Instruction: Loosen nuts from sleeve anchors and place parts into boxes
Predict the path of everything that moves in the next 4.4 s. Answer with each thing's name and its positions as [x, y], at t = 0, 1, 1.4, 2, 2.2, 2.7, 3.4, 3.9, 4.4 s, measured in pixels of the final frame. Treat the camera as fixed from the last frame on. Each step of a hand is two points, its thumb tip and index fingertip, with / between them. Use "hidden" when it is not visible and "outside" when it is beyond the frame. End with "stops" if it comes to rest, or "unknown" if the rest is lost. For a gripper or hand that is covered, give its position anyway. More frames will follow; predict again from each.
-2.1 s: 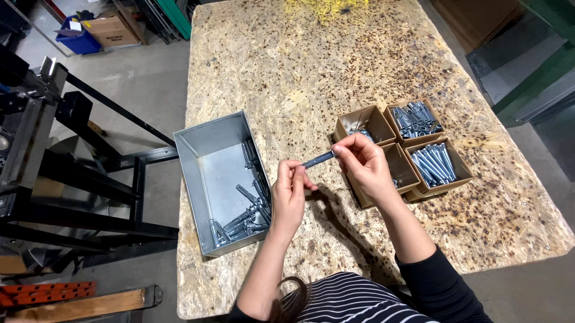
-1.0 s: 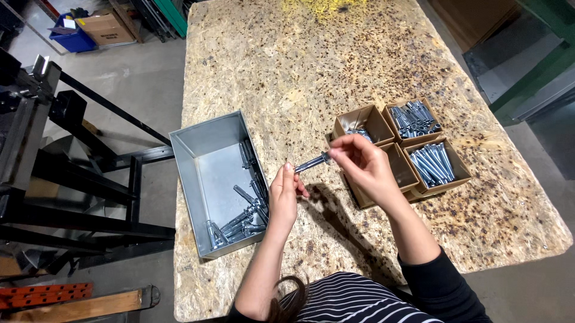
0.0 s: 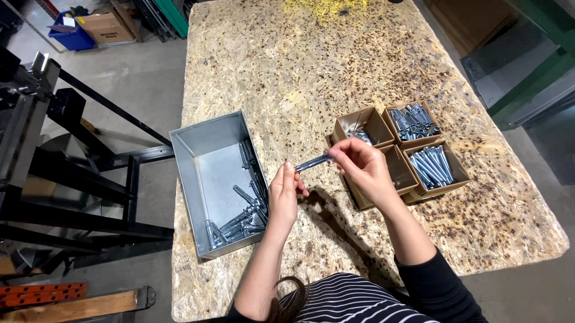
flat steel washer: [328, 156] [329, 159] [328, 157] [328, 158] [327, 158] [315, 153] [324, 158] [354, 129] [346, 122]
right hand: [332, 154]/[330, 152] [336, 160]/[329, 153] [330, 154]/[330, 152] [329, 161]/[328, 152] [330, 162]/[324, 154] [377, 166]/[372, 165] [332, 176]/[326, 139] [353, 132]/[355, 117] [347, 124]/[342, 119]

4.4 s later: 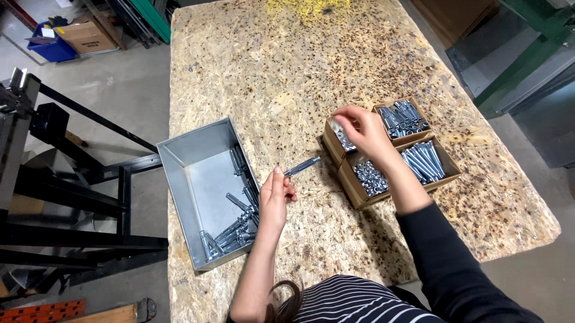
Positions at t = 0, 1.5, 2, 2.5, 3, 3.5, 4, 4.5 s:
steel anchor bolt: [298, 168] [299, 166] [313, 180] [416, 157] [416, 157] hidden hidden hidden
slotted steel anchor sleeve: [305, 165] [396, 129] hidden hidden hidden hidden hidden hidden
left hand: [274, 165]/[287, 183] [273, 169]/[290, 186] [303, 174]/[314, 192] [289, 171]/[296, 179] [290, 171]/[296, 178] [253, 169]/[259, 175] [239, 197]/[233, 187] [249, 211]/[236, 211]
right hand: [336, 124]/[331, 119] [403, 138]/[394, 135] [329, 187]/[322, 181] [416, 162]/[419, 161] [415, 166]/[415, 166] [343, 171]/[339, 166] [319, 175]/[314, 171] [320, 180]/[315, 176]

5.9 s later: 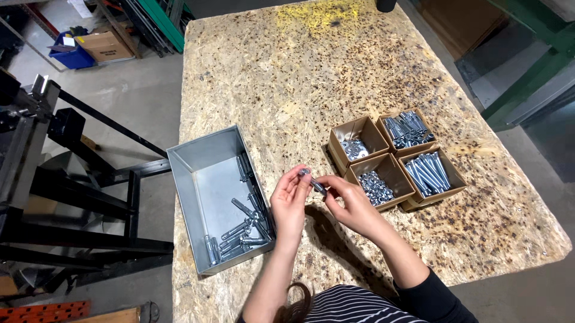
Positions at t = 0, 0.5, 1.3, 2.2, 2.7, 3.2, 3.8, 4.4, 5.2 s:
steel anchor bolt: [313, 182] [321, 170] [310, 191] [293, 169] [291, 169] [293, 171] [296, 174] [300, 178] [298, 184]
small hex nut: [303, 173] [311, 178] [325, 186] [315, 164] [312, 162] [315, 165] [315, 168] [314, 170] hidden
flat steel washer: [305, 175] [312, 180] [322, 187] [312, 165] [309, 163] [311, 166] [312, 168] [311, 171] [306, 178]
slotted steel anchor sleeve: [315, 184] [321, 168] [314, 190] [301, 167] [298, 166] [300, 170] [301, 172] [304, 175] [300, 183]
left hand: [308, 178]/[303, 166] [319, 181]/[310, 170] [314, 194]/[318, 186] [289, 166]/[294, 167] [284, 162]/[288, 168] [284, 165]/[289, 173] [282, 165]/[294, 174] [289, 165]/[299, 178] [290, 167]/[299, 186]
right hand: [327, 196]/[314, 184] [316, 188]/[311, 177] [330, 186]/[328, 180] [318, 164]/[316, 159] [313, 168]/[310, 165] [315, 168]/[314, 152] [314, 169]/[314, 161] [314, 174]/[308, 166] [378, 192]/[375, 191]

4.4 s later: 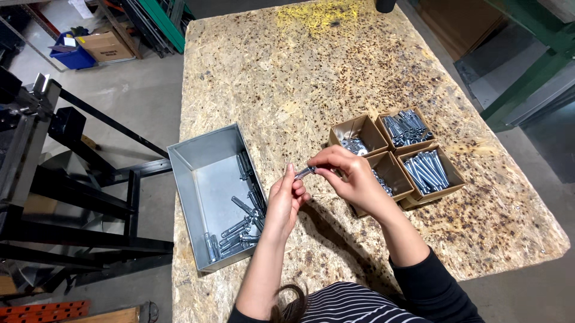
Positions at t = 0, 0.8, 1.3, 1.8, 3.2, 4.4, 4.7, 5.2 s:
steel anchor bolt: [301, 175] [299, 181] [302, 182] [303, 182] [299, 174] [308, 177] [312, 189] [436, 157]
left hand: [290, 163]/[300, 176] [291, 164]/[300, 184] [294, 166]/[304, 186] [295, 166]/[303, 186] [282, 176]/[297, 174] [291, 177]/[307, 176] [307, 182]/[319, 181] [297, 176]/[308, 175]
right hand: [315, 171]/[310, 163] [378, 191]/[375, 189] [320, 204]/[309, 148] [325, 182]/[313, 180] [383, 165]/[363, 147] [351, 169]/[345, 149] [325, 194]/[315, 188] [432, 166]/[436, 162]

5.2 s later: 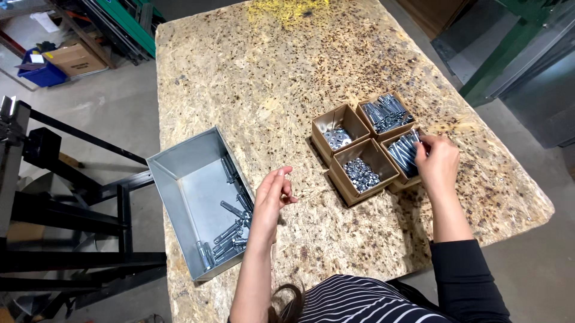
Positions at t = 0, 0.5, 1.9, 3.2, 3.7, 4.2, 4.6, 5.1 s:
steel anchor bolt: [417, 137] [392, 148] hidden hidden hidden hidden hidden hidden
steel anchor bolt: hidden hidden hidden [225, 166] [277, 166] [293, 174] stops
small hex nut: hidden hidden hidden hidden [261, 153] [308, 162] [311, 166] [302, 164]
flat steel washer: hidden hidden hidden hidden [263, 155] [306, 164] [309, 167] [300, 166]
left hand: [280, 172]/[291, 170] [281, 174]/[291, 171] [223, 196]/[220, 198] [227, 178]/[224, 169] [274, 164]/[278, 153] [296, 174]/[288, 170] [293, 179]/[295, 176] [280, 176]/[297, 184]
right hand: [414, 147]/[417, 142] [395, 156]/[394, 153] [299, 189]/[291, 183] [305, 189]/[297, 185] [317, 171]/[310, 154] [307, 161]/[306, 156] [309, 163]/[309, 165] [309, 171]/[303, 163]

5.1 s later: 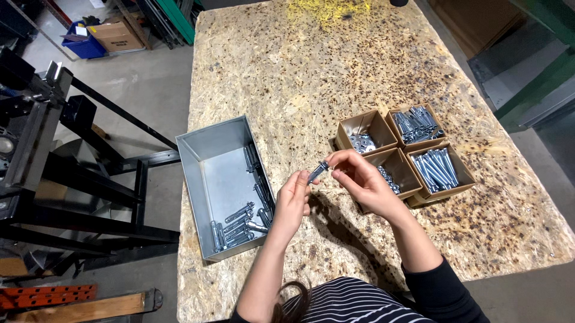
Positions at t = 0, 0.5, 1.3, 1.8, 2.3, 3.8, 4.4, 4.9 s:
steel anchor bolt: [316, 173] [317, 174] [310, 172] [310, 177] [311, 186] [315, 179] [310, 184] [307, 178]
small hex nut: [327, 163] [330, 166] [332, 171] [327, 174] [325, 185] [383, 182] hidden hidden
flat steel washer: [324, 165] [327, 167] [329, 171] [324, 173] [322, 184] [332, 177] [325, 185] [354, 146]
left hand: [302, 172]/[318, 183] [304, 174]/[315, 184] [288, 166]/[295, 173] [293, 168]/[301, 187] [306, 172]/[297, 196] [296, 168]/[299, 191] [296, 168]/[301, 195] [283, 170]/[290, 193]
right hand: [332, 171]/[327, 163] [332, 167]/[327, 157] [332, 168]/[329, 166] [336, 181]/[325, 176] [346, 187]/[321, 195] [384, 187]/[381, 186] [318, 193]/[309, 179] [358, 154]/[354, 145]

